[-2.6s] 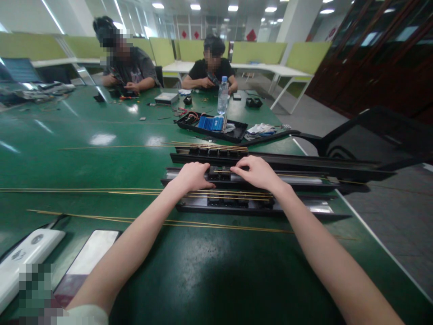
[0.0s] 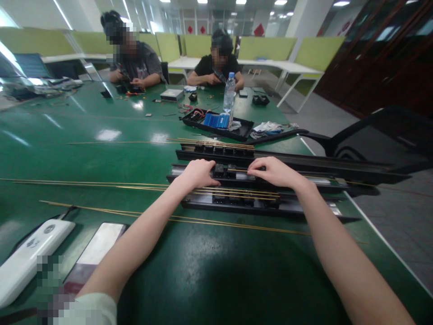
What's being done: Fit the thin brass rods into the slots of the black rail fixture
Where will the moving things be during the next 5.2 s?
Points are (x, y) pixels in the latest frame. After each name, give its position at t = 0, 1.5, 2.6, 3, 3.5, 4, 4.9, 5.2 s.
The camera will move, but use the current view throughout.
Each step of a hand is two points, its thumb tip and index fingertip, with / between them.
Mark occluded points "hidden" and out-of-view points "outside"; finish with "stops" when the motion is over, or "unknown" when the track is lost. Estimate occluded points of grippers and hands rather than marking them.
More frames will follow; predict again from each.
thin brass rod: (325, 181) (338, 181) (344, 178) (359, 178) (363, 176) stops
left hand: (221, 184)/(213, 167) (222, 180)/(218, 160) (239, 170)/(239, 171) (242, 169)/(241, 170) (243, 168)/(242, 170) (243, 168)/(242, 170) (242, 172)/(243, 168) (242, 172)/(243, 168)
right hand: (249, 172)/(249, 176) (260, 172)/(255, 174) (259, 172)/(253, 175) (295, 167)/(288, 165) (321, 178)/(321, 167) (315, 173)/(313, 175) (315, 172)/(314, 180) (315, 171)/(316, 179)

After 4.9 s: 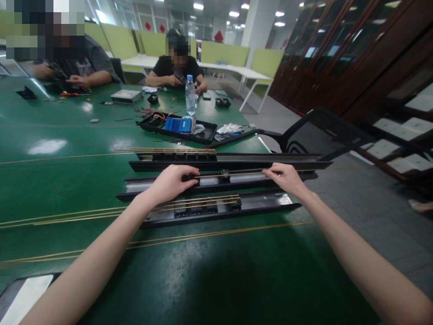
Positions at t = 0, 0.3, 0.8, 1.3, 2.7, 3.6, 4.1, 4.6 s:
thin brass rod: (298, 171) (297, 170) (298, 170) (298, 169) (305, 170) (311, 170) (314, 172) (324, 178)
right hand: (264, 171)/(266, 178) (265, 170)/(267, 177) (267, 170)/(269, 176) (268, 171)/(271, 176) (277, 171)/(282, 178) (286, 172)/(291, 178) (290, 173)/(295, 178) (299, 177)/(303, 182)

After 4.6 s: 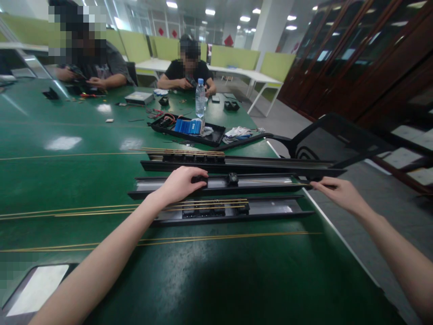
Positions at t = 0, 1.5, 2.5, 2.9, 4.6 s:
thin brass rod: (338, 187) (319, 236) (251, 239) (219, 242) (165, 247)
left hand: (205, 182)/(209, 177) (244, 242)/(247, 237) (209, 242)/(210, 240) (169, 243)/(175, 242) (160, 245)/(164, 252)
right hand: (311, 185)/(314, 190) (300, 232)/(295, 231) (236, 234)/(235, 234) (241, 244)/(244, 240) unknown

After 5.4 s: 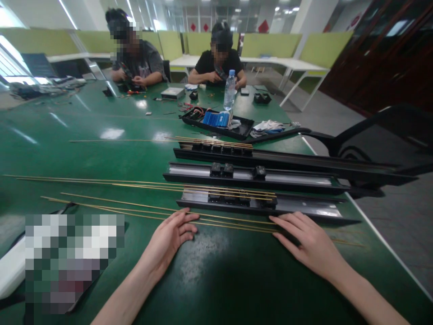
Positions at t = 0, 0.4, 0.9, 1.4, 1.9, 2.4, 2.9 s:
thin brass rod: (203, 215) (204, 216) (206, 227) (204, 227) (187, 215) (187, 216) (184, 209)
pair of thin brass rods: (200, 223) (197, 221) (198, 226) (199, 227) (184, 215) (183, 216) (180, 213)
left hand: (187, 213)/(189, 209) (192, 236)/(198, 221) (182, 221)/(186, 225) (183, 220)/(188, 223) (161, 215)/(168, 214) (167, 218)/(169, 215) (191, 190)/(192, 185)
right hand: (280, 233)/(272, 218) (278, 233)/(268, 226) (271, 234)/(264, 237) (272, 238)/(269, 241) (267, 227)/(256, 221) (267, 228)/(256, 222) (276, 219)/(269, 211)

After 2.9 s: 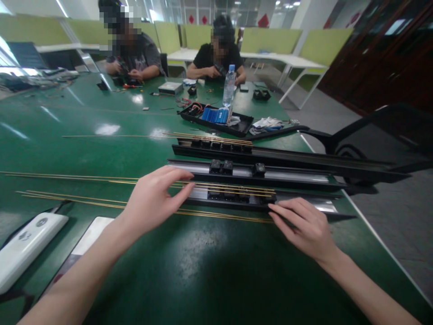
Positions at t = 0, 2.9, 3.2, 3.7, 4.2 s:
black rail fitted with brass rods: (259, 200) (259, 200) (259, 200) (259, 200) (244, 195)
left hand: (192, 187)/(192, 182) (184, 153)/(180, 142) (183, 153)/(176, 144) (190, 158)/(180, 155) (205, 192)/(207, 182)

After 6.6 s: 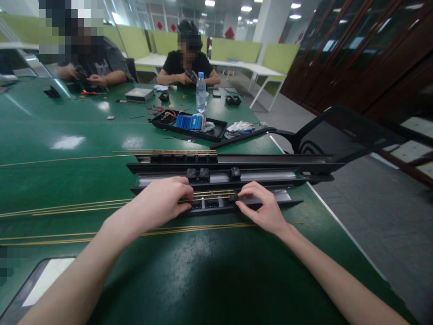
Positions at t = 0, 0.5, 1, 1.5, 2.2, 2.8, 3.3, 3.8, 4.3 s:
left hand: (190, 203)/(189, 203) (188, 200)/(192, 205) (182, 193)/(181, 191) unknown
right hand: (241, 202)/(240, 198) (242, 203)/(239, 200) (244, 197)/(240, 193) (239, 189)/(235, 187) (241, 193)/(240, 193) (236, 200)/(235, 199) (238, 188)/(236, 186) (236, 189)/(233, 190) (235, 191)/(232, 190)

